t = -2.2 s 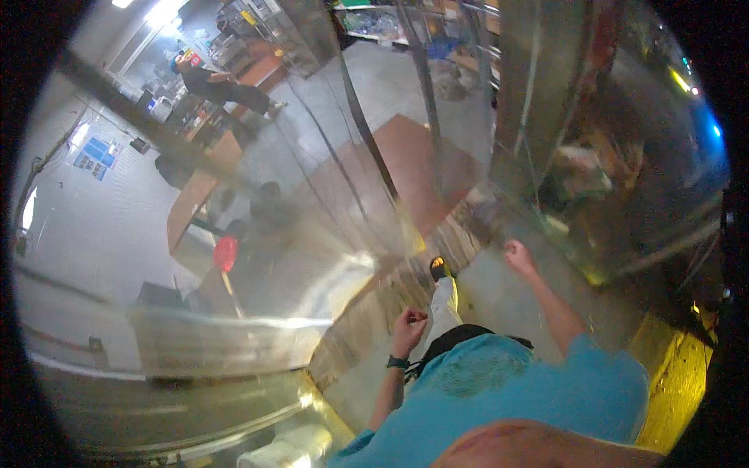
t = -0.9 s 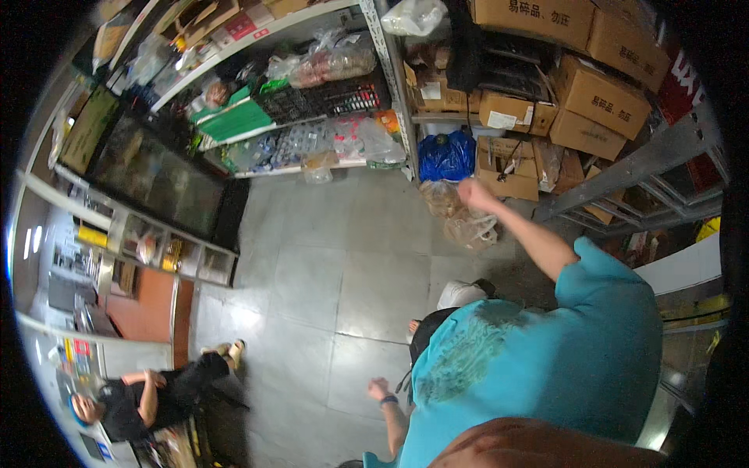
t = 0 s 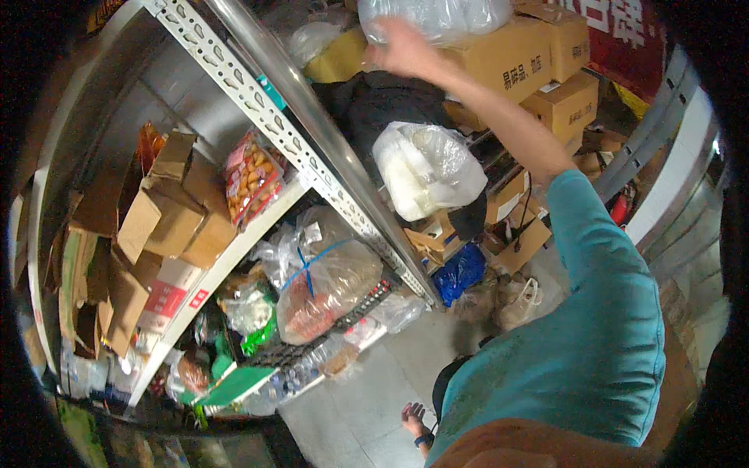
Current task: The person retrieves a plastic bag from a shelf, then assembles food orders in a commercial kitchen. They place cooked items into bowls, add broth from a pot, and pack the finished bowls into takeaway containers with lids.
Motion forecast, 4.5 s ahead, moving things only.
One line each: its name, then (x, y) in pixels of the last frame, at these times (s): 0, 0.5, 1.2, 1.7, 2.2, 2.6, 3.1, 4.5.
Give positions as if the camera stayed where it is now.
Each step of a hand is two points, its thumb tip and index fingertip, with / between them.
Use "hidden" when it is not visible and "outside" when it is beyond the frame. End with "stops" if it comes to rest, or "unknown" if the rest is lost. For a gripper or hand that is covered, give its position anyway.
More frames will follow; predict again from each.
large clear plastic bag of cup sleeves: (435, 18) (446, 7) (573, 294) (537, 304) (493, 287) (505, 281) (526, 283) (506, 34)
left hand: (411, 407)/(409, 404) (419, 328)/(421, 326) (566, 312)/(561, 288) (546, 298)/(543, 290) (527, 284)/(524, 286) (470, 262)/(472, 262) (510, 261)/(512, 270) outside
right hand: (380, 46)/(381, 20) outside (570, 264)/(568, 266) (545, 293)/(545, 290) (520, 308)/(513, 303) (550, 307)/(552, 299) (549, 289)/(545, 272) (587, 41)/(566, 31)

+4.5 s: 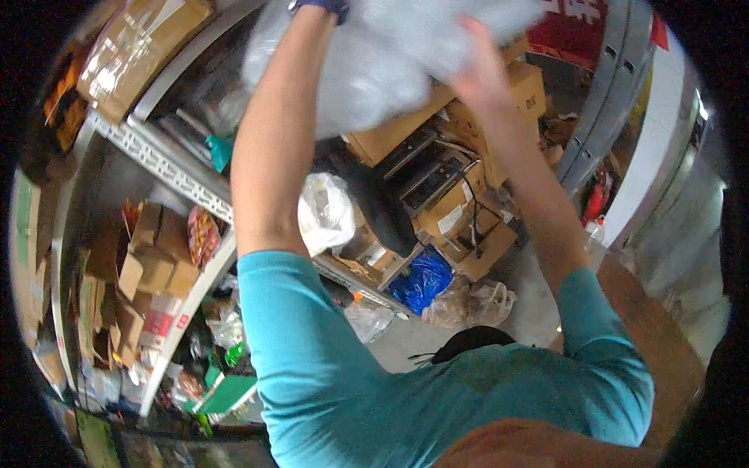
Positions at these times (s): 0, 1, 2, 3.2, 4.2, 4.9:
left hand: outside (628, 269)/(627, 266) unknown
right hand: (466, 24)/(446, 20) (651, 302)/(645, 309) unknown

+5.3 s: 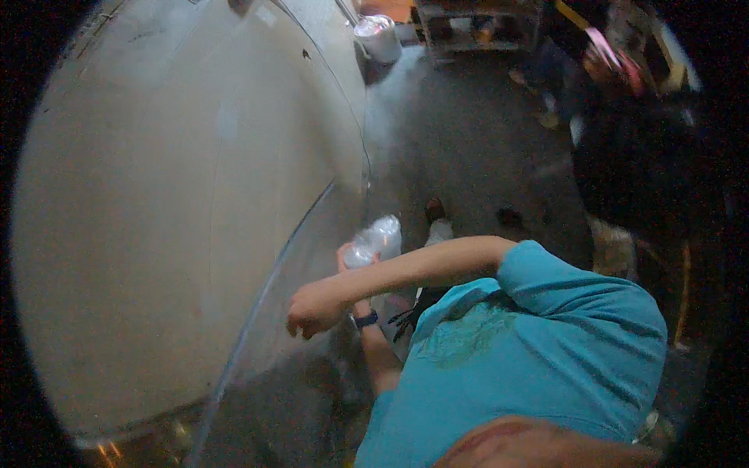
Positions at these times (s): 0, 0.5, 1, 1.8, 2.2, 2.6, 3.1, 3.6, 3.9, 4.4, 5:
wrapped stack of clear plastic cups: (372, 242) (350, 87) outside outside outside outside outside outside outside outside outside
left hand: (382, 251)/(355, 244) (350, 85)/(337, 81) outside outside outside outside outside outside outside outside outside
right hand: (313, 328)/(305, 318) (434, 92)/(435, 92) outside outside outside outside outside outside outside outside outside

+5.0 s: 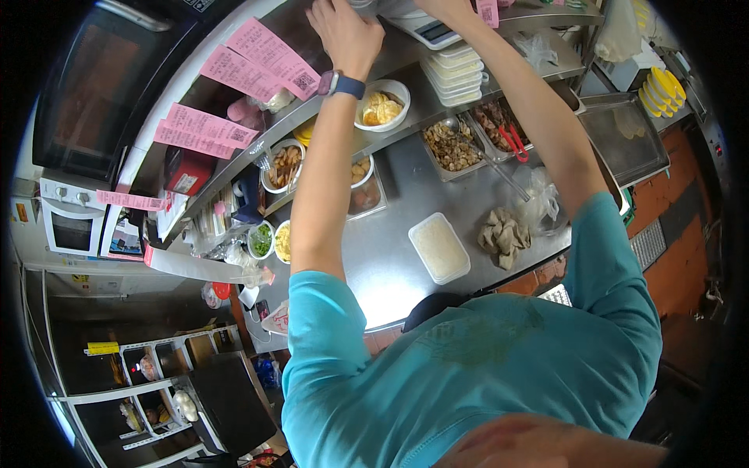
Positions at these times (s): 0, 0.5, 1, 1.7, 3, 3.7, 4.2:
wrapped stack of clear plastic cups: (366, 6) outside hidden hidden hidden hidden hidden
small clear cup with hinged lid: hidden hidden (495, 182) (356, 271) (296, 193) (301, 198) (357, 295)
metal serving spoon: hidden hidden hidden (290, 173) (310, 161) (286, 182) hidden
left hand: (366, 14)/outside outside (447, 15)/outside (354, 273)/(341, 264) (293, 205)/(279, 200) (298, 208)/(281, 201) (345, 314)/(326, 292)
right hand: outside outside (478, 186)/(504, 162) (354, 267)/(341, 246) (325, 148)/(325, 151) (283, 167)/(298, 158) (353, 278)/(341, 287)

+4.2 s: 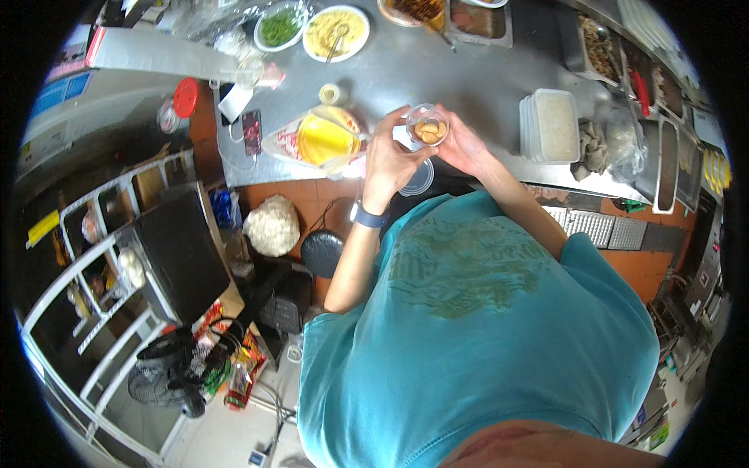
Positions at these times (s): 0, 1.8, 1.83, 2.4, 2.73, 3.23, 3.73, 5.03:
small clear cup with hinged lid: (427, 126) (326, 140) (328, 139) (330, 134) (332, 131) (332, 131) hidden hidden
printed takeaway bag with yellow-lidded bowl: (321, 138) (321, 138) (321, 138) (311, 145) (292, 147) (326, 138) stops
wrapped disposable utensil packet: hidden hidden hidden hidden outside (294, 20) (309, 137) hidden
left hand: (432, 148)/(406, 108) (298, 125)/(315, 132) (300, 127)/(317, 138) (294, 115)/(295, 121) (285, 140)/(284, 128) (322, 170)/(330, 160) (311, 179)/(319, 175) (290, 117)/(297, 116)
right hand: (444, 102)/(416, 107) (309, 157)/(317, 127) (309, 158)/(316, 130) (242, 22)/(262, 13) outside (284, 16)/(285, 6) (312, 139)/(318, 132) (355, 120)/(346, 112)

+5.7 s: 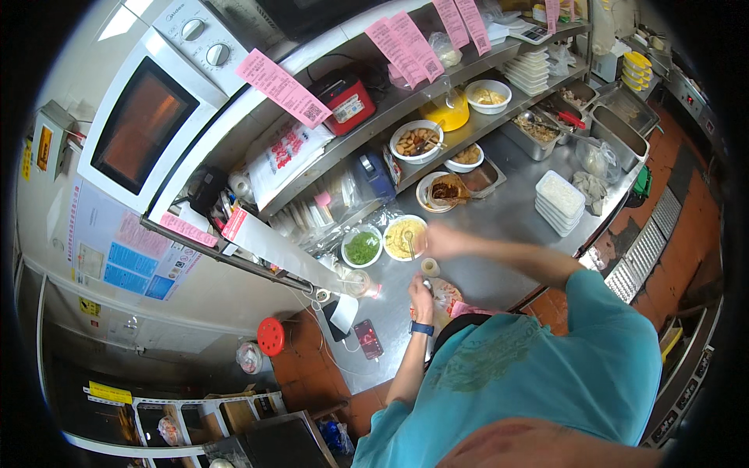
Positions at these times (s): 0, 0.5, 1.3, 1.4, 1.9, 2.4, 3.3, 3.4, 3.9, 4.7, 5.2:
printed takeaway bag with yellow-lidded bowl: (440, 300) (437, 304) (437, 304) (437, 304) (437, 304) (440, 306) (449, 308) (445, 307) (366, 362) outside hidden
red sealing sticker: (234, 223) (234, 223) (234, 234) (232, 235) (350, 258) (452, 294) hidden hidden hidden hidden hidden
left hand: (417, 275)/(427, 281) (397, 280)/(407, 290) (246, 231)/(243, 229) (240, 232)/(240, 229) (356, 290)/(348, 276) (427, 277)/(429, 285) (435, 298)/(435, 295) (436, 304)/(434, 301) (353, 413)/(353, 411) (398, 463)/(403, 457) (385, 448)/(388, 443)
right hand: (422, 237)/(423, 239) (431, 152)/(423, 144) (243, 230)/(236, 227) (237, 232)/(230, 229) (355, 254)/(353, 248) (455, 294)/(458, 290) (455, 300)/(435, 287) (457, 298)/(439, 293) (357, 343)/(345, 342) outside outside

